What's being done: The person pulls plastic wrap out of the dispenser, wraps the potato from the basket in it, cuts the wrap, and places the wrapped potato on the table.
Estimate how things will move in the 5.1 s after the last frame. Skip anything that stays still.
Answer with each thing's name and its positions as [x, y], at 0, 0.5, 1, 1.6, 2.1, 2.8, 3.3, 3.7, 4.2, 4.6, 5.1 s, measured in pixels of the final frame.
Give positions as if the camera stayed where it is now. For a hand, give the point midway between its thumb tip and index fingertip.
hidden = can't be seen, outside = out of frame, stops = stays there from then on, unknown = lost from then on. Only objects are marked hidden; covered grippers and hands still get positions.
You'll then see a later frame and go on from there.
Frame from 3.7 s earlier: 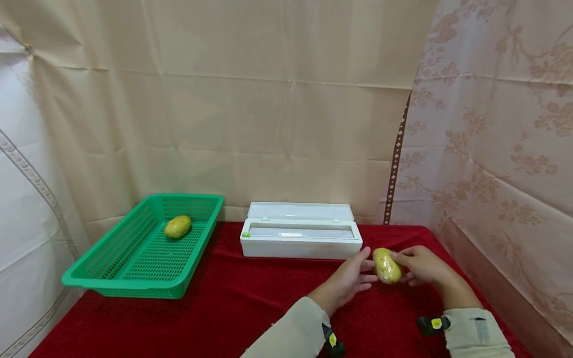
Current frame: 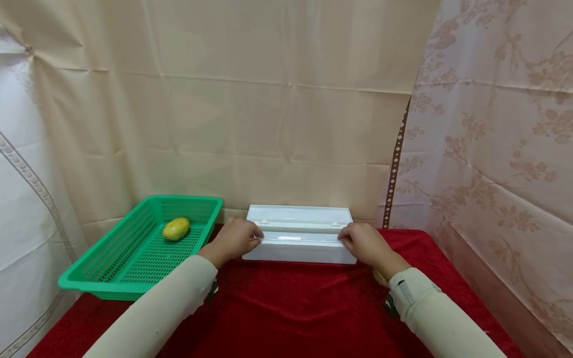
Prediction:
clear plastic wrap: [300, 238] [300, 234] [299, 233] [299, 231] [300, 228] [300, 221] [301, 216] [301, 212] [302, 210] stops
left hand: [263, 240] [261, 230] [258, 227] [256, 225] [254, 218] [251, 206] [250, 196] [248, 189] [247, 184] [246, 181] [244, 185]
right hand: [342, 240] [340, 232] [339, 234] [344, 231] [349, 225] [355, 211] [358, 201] [361, 195] [365, 190] [369, 187] [377, 189]

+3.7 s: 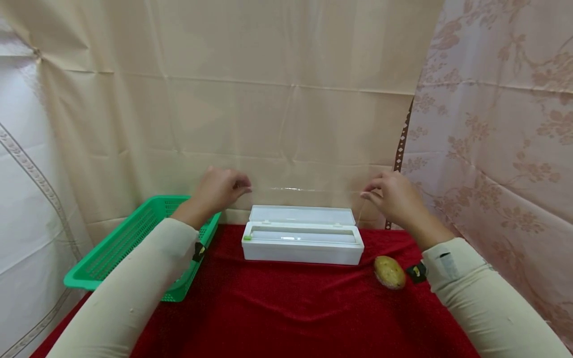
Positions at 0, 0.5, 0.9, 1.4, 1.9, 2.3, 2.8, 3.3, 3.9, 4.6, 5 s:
clear plastic wrap: [304, 213] [305, 210] [306, 208] [308, 209] [309, 219] [310, 241] [308, 275] [305, 293] [304, 295] [305, 302] [305, 302]
left hand: [251, 190] [250, 184] [250, 182] [247, 186] [241, 206] [239, 245] [240, 308] [241, 344] [244, 342] [245, 346] [247, 338]
right hand: [364, 195] [368, 191] [372, 188] [380, 190] [388, 208] [394, 250] [393, 310] [381, 345] [371, 353] stops

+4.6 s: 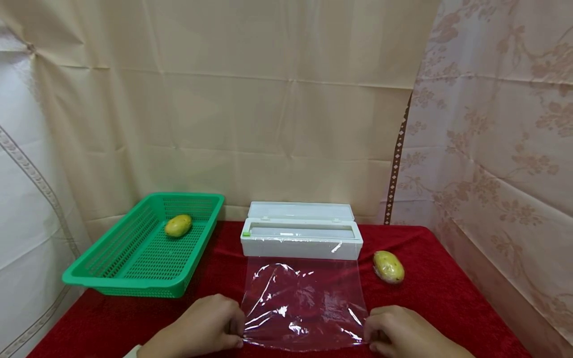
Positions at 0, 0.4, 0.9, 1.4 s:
left hand: [244, 342] [247, 334] [249, 296] [249, 241]
right hand: [369, 349] [370, 351] [360, 317] [331, 275]

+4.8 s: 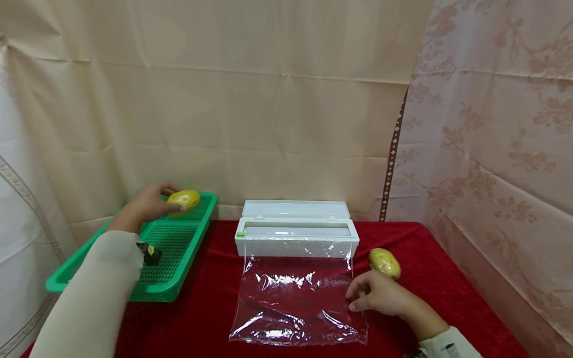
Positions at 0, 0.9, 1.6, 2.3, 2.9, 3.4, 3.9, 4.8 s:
yellow potato: [184, 201] [210, 212] [252, 233] [285, 263] [300, 287] [301, 296] stops
left hand: [185, 201] [207, 212] [251, 235] [284, 264] [298, 286] [301, 296] stops

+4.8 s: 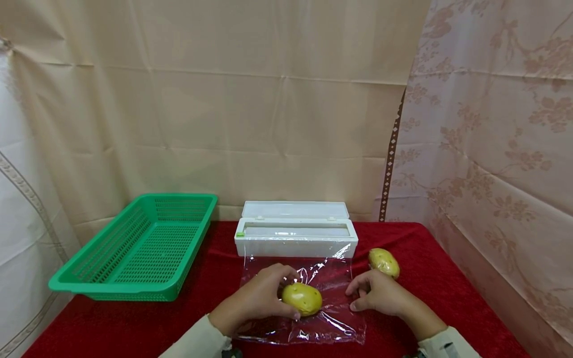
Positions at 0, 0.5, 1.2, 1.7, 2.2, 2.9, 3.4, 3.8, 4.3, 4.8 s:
clear plastic wrap: [298, 294] [298, 294] [298, 294] [298, 291] [297, 283] stops
left hand: [301, 297] [282, 299] [251, 343] [250, 337] [255, 316] [258, 296] [257, 298] [255, 298] [256, 300] [262, 296]
right hand: [349, 302] [344, 305] [344, 340] [347, 338] [347, 320] [343, 299] stops

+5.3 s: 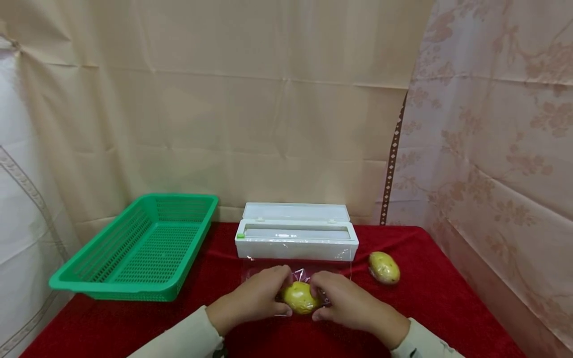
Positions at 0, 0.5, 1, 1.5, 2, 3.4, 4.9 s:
yellow potato: [301, 297] [302, 300] [302, 289] [301, 281] [299, 274] [299, 269] [299, 269]
clear plastic wrap: [298, 281] [298, 282] [298, 277] [298, 272] [297, 269] [297, 265] [295, 265]
left hand: [293, 301] [293, 299] [290, 285] [290, 269] [290, 266] [289, 271] [280, 255]
right hand: [315, 309] [314, 301] [313, 284] [312, 272] [307, 270] [307, 264] [310, 260]

